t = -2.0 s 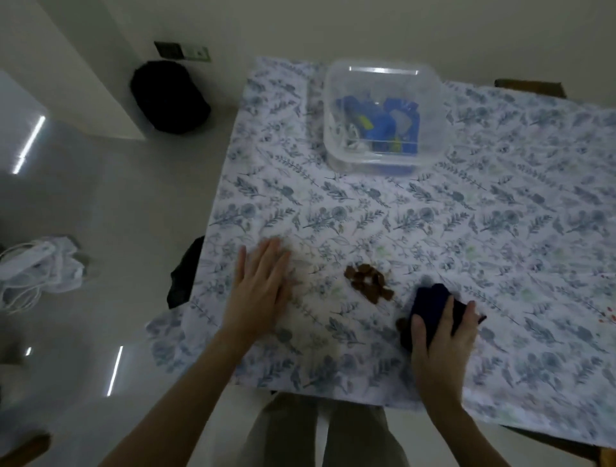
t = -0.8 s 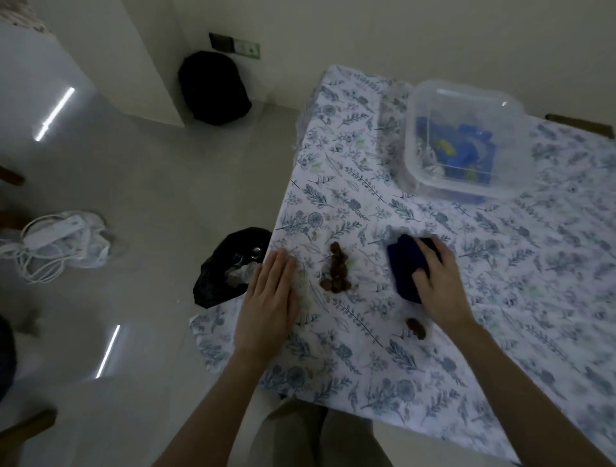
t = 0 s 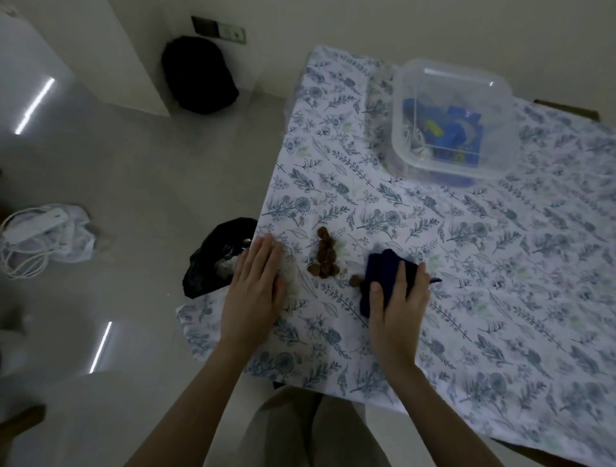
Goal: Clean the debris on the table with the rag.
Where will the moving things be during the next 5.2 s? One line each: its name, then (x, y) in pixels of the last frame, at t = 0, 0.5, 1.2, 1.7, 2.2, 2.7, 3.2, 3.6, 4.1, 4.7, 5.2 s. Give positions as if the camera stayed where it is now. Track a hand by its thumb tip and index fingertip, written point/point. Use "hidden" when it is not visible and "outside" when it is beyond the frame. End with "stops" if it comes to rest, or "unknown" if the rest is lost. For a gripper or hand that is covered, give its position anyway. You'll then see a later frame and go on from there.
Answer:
dark navy rag: (388, 280) (341, 254) (320, 220) (359, 248) (363, 285) (282, 229) (343, 267) (280, 251) (329, 262) (324, 296) (448, 325)
pile of brown debris bits: (324, 256) (307, 250) (303, 255) (297, 263) (297, 263) (249, 245) (214, 276) (214, 276) (214, 276) hidden hidden
left hand: (280, 275)/(274, 243) (268, 286)/(258, 253) (269, 303)/(257, 270) (268, 303)/(259, 271) (267, 303)/(257, 272) (265, 304)/(255, 274) (266, 303)/(256, 275) (262, 313)/(252, 284) (277, 299)/(267, 268) (279, 298)/(270, 265) (389, 296)/(382, 273)
right hand: (376, 283)/(400, 264) (335, 260)/(346, 231) (316, 218)/(316, 192) (362, 245)/(356, 218) (344, 302)/(372, 265) (264, 246)/(286, 212) (336, 281)/(346, 244) (270, 265)/(281, 230) (331, 274)/(333, 239) (321, 323)/(319, 276) (436, 345)/(449, 307)

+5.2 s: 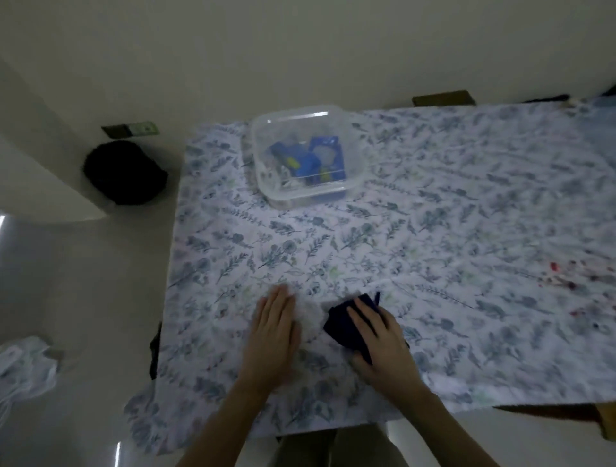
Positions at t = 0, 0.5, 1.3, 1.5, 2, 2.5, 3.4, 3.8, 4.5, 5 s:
dark navy rag: (354, 325) (481, 311) outside (594, 232) (541, 290) outside outside (541, 267) (594, 236) (613, 275)
left hand: (296, 319)/(291, 299) (440, 285)/(425, 272) (467, 271)/(455, 247) (468, 270)/(456, 248) (465, 272)/(454, 248) (468, 270)/(455, 247) (471, 270)/(456, 247) (466, 271)/(457, 247) stops
right hand: (349, 349)/(351, 309) (479, 330)/(479, 296) outside (585, 233)/(589, 220) (536, 309)/(533, 278) outside outside (531, 282)/(532, 259) (588, 239)/(593, 231) (610, 287)/(607, 269)

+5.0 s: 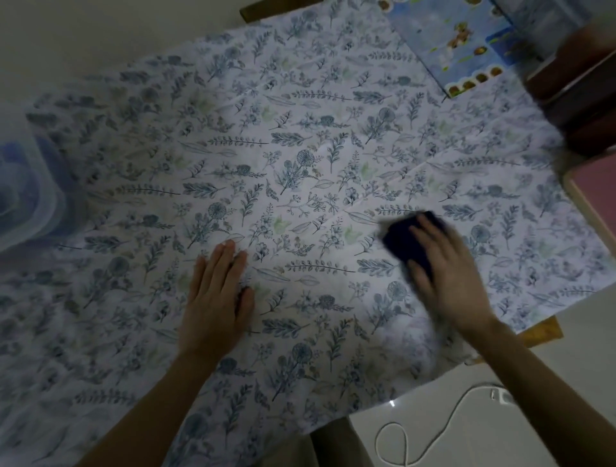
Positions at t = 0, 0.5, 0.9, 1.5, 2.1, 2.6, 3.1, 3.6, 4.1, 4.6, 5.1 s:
dark navy rag: (414, 240) (323, 196) (384, 252) (294, 226) (452, 193) (364, 269) (374, 182) (422, 229) (308, 252) (461, 223) (316, 298)
right hand: (408, 260)/(412, 231) (312, 208)/(322, 183) (383, 276)/(382, 244) (289, 249)/(284, 219) (436, 199)/(460, 180) (365, 290)/(360, 259) (365, 196)/(379, 169) (419, 246)/(428, 216) (304, 277)/(305, 238) (453, 234)/(476, 218) (319, 323)/(309, 288)

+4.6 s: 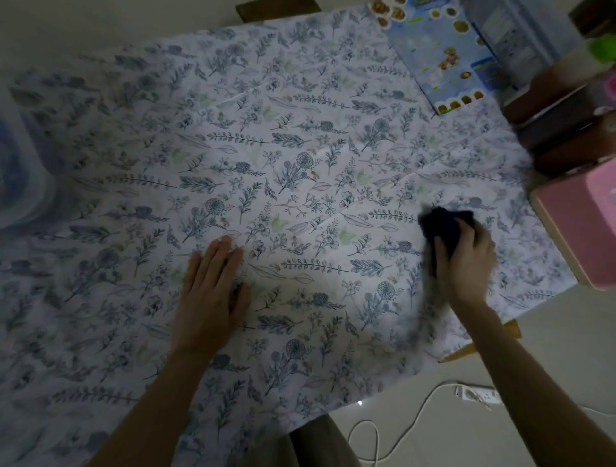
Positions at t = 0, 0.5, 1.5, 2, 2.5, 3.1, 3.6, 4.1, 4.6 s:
dark navy rag: (446, 230) (313, 296) (342, 285) (381, 189) (362, 292) (345, 219) (323, 298) (456, 237) (503, 241)
left hand: (245, 284)/(235, 250) (244, 283)/(235, 250) (244, 284)/(235, 249) (245, 283)/(235, 249) (244, 284)/(235, 249) (243, 284)/(235, 250) (243, 283)/(236, 248) (249, 282)/(237, 246) (213, 244)/(195, 225)
right hand: (438, 239)/(458, 226) (312, 320)/(304, 286) (339, 307)/(334, 277) (373, 205)/(387, 181) (361, 308)/(359, 281) (342, 233)/(356, 209) (321, 319)/(318, 285) (439, 251)/(443, 228) (351, 216)/(346, 176)

